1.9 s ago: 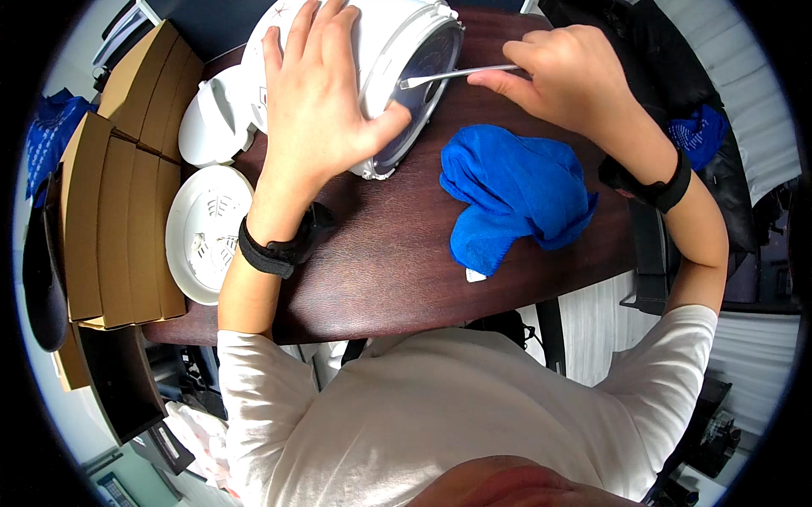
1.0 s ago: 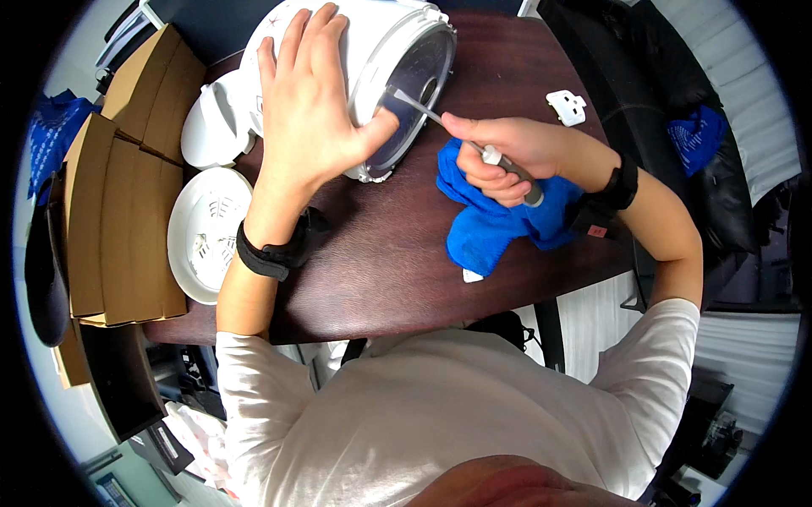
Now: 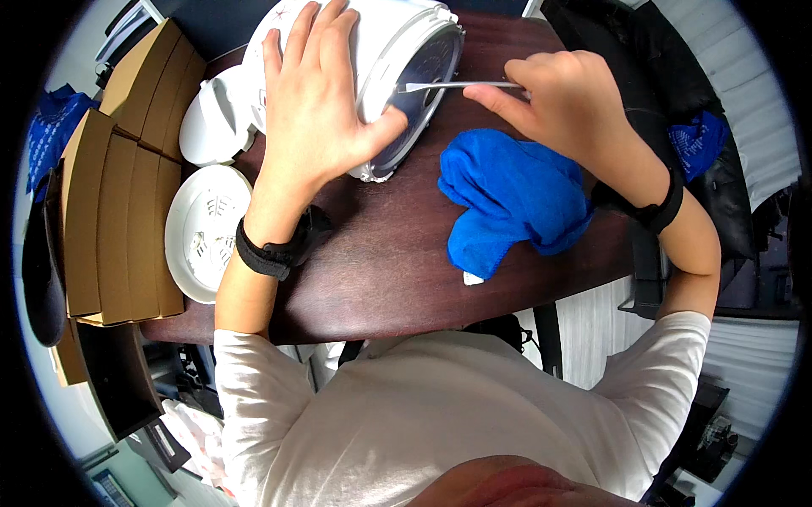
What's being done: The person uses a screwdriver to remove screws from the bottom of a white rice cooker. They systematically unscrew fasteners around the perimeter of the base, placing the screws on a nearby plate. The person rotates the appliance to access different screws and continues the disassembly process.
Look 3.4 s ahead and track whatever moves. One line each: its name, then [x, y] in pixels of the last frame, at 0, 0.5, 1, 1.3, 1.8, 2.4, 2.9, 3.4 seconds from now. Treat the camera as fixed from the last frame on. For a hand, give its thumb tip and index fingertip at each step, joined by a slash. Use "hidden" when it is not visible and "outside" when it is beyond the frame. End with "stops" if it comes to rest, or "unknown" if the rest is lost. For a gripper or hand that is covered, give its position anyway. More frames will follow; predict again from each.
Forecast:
white rice cooker: [355, 67] [354, 69] [353, 78] [368, 111] [371, 112] [374, 114] [364, 132] [311, 183]
gray-handled screwdriver: [507, 85] [492, 94] [487, 126] [520, 181] [510, 188] [541, 159] [551, 128] [525, 141]
right hand: [472, 102]/[533, 97] [458, 108]/[517, 112] [456, 136]/[522, 153] [484, 201]/[541, 198] [476, 201]/[519, 212] [511, 167]/[550, 188] [524, 131]/[567, 154] [495, 148]/[544, 160]

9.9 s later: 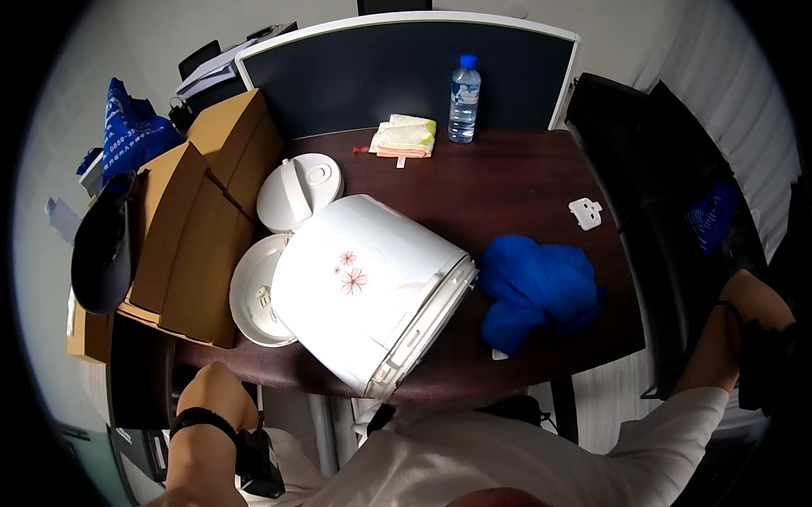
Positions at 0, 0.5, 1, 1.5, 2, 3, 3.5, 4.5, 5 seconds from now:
white rice cooker: [372, 289] [372, 289] [381, 249] [383, 187] [388, 200] stops
gray-handled screwdriver: hidden hidden [557, 269] [548, 241] [540, 271] [523, 230] [519, 239] stops

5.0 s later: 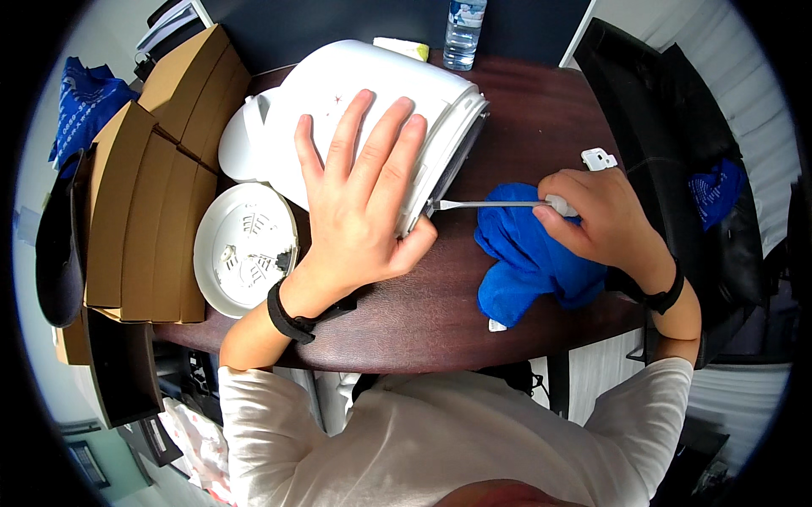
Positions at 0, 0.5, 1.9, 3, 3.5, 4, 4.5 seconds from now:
gray-handled screwdriver: [533, 204] [538, 202] [539, 214] [506, 220] [529, 203] [530, 196] [532, 196]
right hand: [538, 214]/[552, 202] [542, 211]/[563, 198] [531, 224]/[530, 240] [479, 224]/[503, 237] [499, 214]/[532, 213] [496, 210]/[528, 204] [498, 209]/[532, 202]

